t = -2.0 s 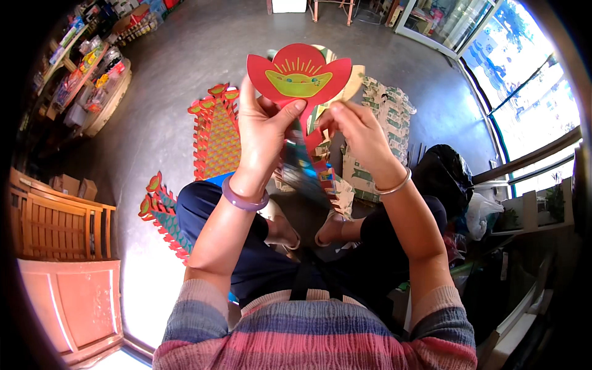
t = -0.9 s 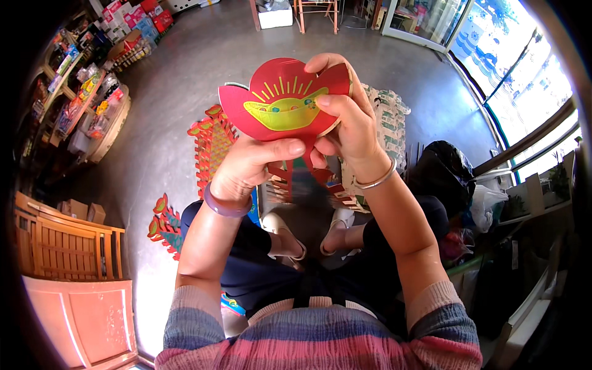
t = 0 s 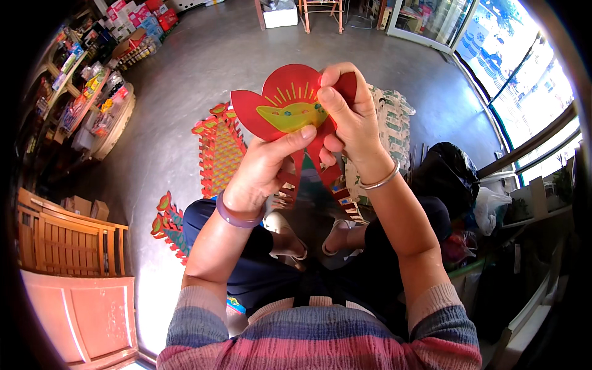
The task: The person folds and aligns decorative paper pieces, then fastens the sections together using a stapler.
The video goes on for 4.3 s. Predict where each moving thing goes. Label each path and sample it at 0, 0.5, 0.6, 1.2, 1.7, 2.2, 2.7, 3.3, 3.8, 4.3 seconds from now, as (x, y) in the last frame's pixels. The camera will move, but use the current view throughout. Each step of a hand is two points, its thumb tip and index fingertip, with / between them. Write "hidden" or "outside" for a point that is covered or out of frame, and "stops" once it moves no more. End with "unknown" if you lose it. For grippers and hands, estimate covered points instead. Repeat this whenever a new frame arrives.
green scaled paper decoration with red flower tip: (307, 162) (315, 161) (305, 152) (330, 120) (326, 179) (302, 191) (307, 194) (293, 203) (297, 205) (297, 178)
white plier stapler: hidden hidden hidden hidden hidden hidden (457, 187) (352, 195) (348, 190) (355, 155)
left hand: (311, 127)/(320, 111) (322, 128)/(328, 122) (305, 104)/(313, 106) (349, 107)/(350, 98) (307, 171)/(309, 171) (297, 170)/(299, 176) (314, 179)/(317, 177) (304, 185)/(309, 181) (307, 187)/(313, 181) (303, 163)/(306, 153)
right hand: (316, 88)/(327, 82) (326, 90)/(335, 72) (348, 87)/(352, 68) (301, 124)/(305, 105) (409, 211)/(411, 213) (367, 259)/(370, 253) (448, 200)/(444, 180) (367, 221)/(359, 192) (364, 212)/(356, 189) (371, 178)/(371, 161)

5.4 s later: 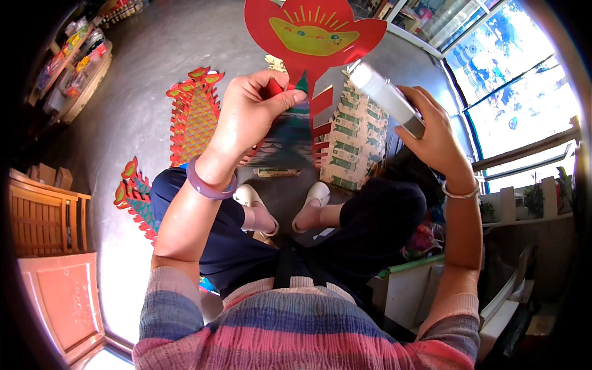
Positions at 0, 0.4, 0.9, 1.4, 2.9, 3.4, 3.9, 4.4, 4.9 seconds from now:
green scaled paper decoration with red flower tip: (296, 116) (296, 126) (297, 132) (296, 137) (320, 84) (299, 81) (295, 78) (292, 78) (284, 79)
white plier stapler: (387, 98) (378, 126) (369, 133) (364, 132) (474, 19) (481, 40) (409, 106) (396, 105) (394, 115)
left hand: (297, 97)/(294, 88) (303, 99)/(291, 97) (307, 105)/(304, 96) (312, 105)/(305, 101) (281, 85)/(278, 80) (265, 76)/(265, 69) (257, 54)/(254, 48) (255, 54)/(255, 45) (245, 50)/(246, 41)
right hand: (400, 125)/(398, 91) (414, 142)/(396, 104) (410, 145)/(387, 109) (404, 145)/(386, 114) (494, 50)/(490, 21) (482, 70)/(483, 36) (435, 123)/(423, 91) (429, 124)/(413, 88) (430, 126)/(413, 93)

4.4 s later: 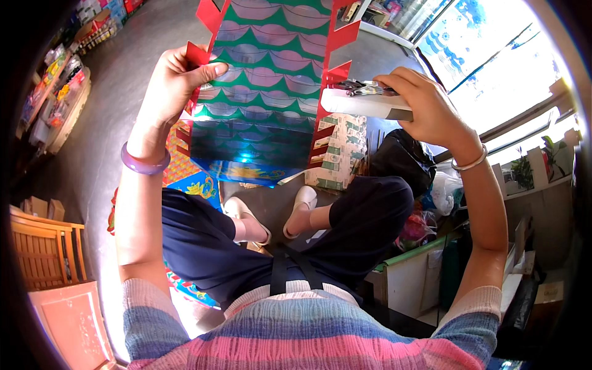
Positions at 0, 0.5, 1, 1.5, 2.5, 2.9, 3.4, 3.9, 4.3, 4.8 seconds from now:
green scaled paper decoration with red flower tip: (262, 88) (255, 90) (254, 90) (258, 94) (276, 71) (269, 130) (269, 146) (269, 148) (266, 148) (263, 150)
white plier stapler: (366, 101) (365, 110) (361, 114) (355, 121) (340, 93) (304, 164) (306, 182) (310, 183) (289, 195) (275, 195)
left hand: (224, 70)/(224, 60) (215, 67)/(216, 58) (211, 68)/(210, 62) (218, 70)/(219, 60) (178, 23)/(174, 29) (242, 158)/(254, 161) (256, 177)/(254, 178) stops
right hand: (401, 114)/(381, 82) (403, 116)/(381, 87) (400, 121)/(378, 92) (392, 127)/(373, 100) (344, 123)/(346, 111) (304, 182)/(307, 180) (306, 199)/(309, 197) (304, 199)/(306, 201) (290, 208)/(294, 212) (274, 213)/(279, 215)

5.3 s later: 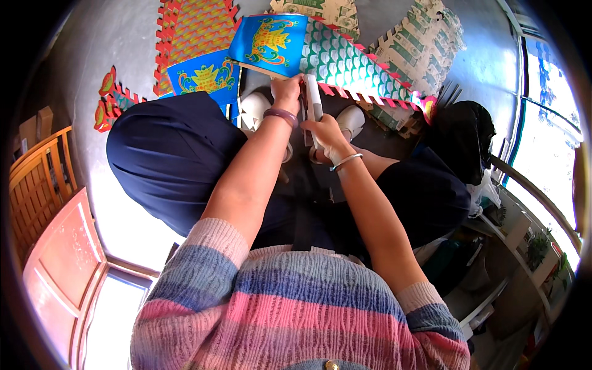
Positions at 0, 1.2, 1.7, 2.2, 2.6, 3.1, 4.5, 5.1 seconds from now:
green scaled paper decoration with red flower tip: (324, 57) hidden (124, 228) (144, 189) (114, 311) stops
white plier stapler: (312, 100) outside (375, 41) (481, 107) hidden hidden hidden hidden
green scaled paper decoration with red flower tip: hidden hidden hidden hidden (431, 75) (431, 75) (440, 72) (455, 68)
left hand: (302, 72)/(301, 73) (63, 157)/(60, 138) (211, 189)/(213, 189) (235, 192)/(232, 192) (169, 134)/(169, 131) (162, 28)/(164, 18) (416, 55)/(411, 51) (434, 62)/(417, 46)
right hand: (302, 125)/(306, 126) outside (385, 74)/(385, 46) (470, 128)/(476, 122) (389, 173)/(394, 170) (388, 132)/(391, 132) (442, 117)/(445, 115) (485, 101)/(487, 92)

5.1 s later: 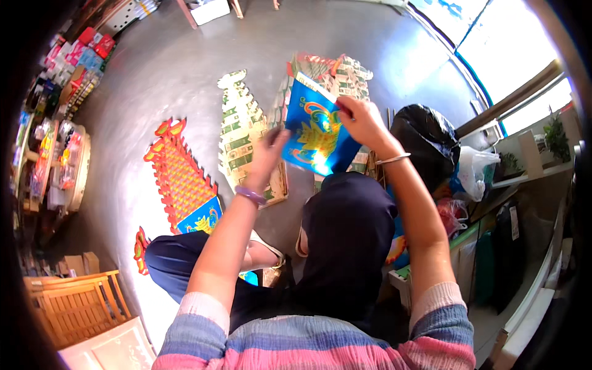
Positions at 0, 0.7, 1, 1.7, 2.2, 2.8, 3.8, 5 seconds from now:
green scaled paper decoration with red flower tip: (316, 116) (239, 135) (221, 130) (212, 184) (196, 224) (211, 235) (232, 212) (206, 181)
left hand: (288, 133)/(285, 130) (153, 162)/(156, 154) (101, 179)/(104, 172) (202, 179)/(196, 140) (172, 233)/(168, 163) (149, 235)/(180, 163) (204, 175)/(213, 158) (156, 112)/(167, 101)
right hand: (342, 114)/(339, 106) (443, 99)/(438, 90) (407, 90)/(406, 82) (189, 114)/(194, 118) (137, 146)/(123, 90) (137, 159)/(152, 118) (189, 101)/(203, 66) (345, 254)/(350, 248)

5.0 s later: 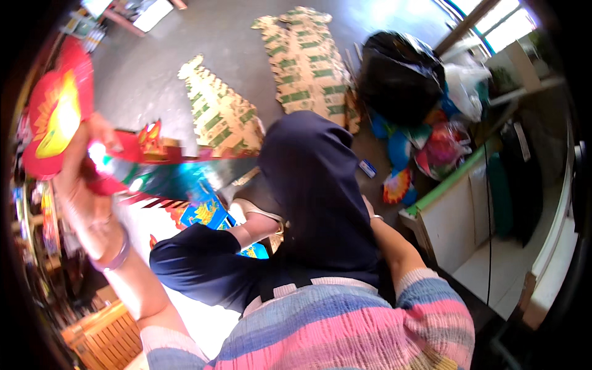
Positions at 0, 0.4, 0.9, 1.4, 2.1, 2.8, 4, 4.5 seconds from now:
white plier stapler: hidden (393, 89) (241, 85) (212, 90) (209, 64) (146, 142) (112, 112) hidden
green scaled paper decoration with red flower tip: (148, 171) (145, 207) (139, 219) (141, 224) (125, 223) (103, 251) (144, 166) (148, 122)
left hand: (83, 135)/(91, 121) (110, 146)/(114, 124) (112, 172)/(115, 147) (113, 172)/(114, 148) (75, 165)/(83, 144) (38, 196)/(41, 171) (104, 220)/(106, 156) (148, 173)/(134, 156)
right hand: (348, 204)/(352, 196) (390, 113)/(378, 83) (275, 139)/(255, 90) (251, 134)/(237, 92) (264, 82)/(206, 28) (186, 94)/(106, 96) (168, 26)/(135, 22) unknown

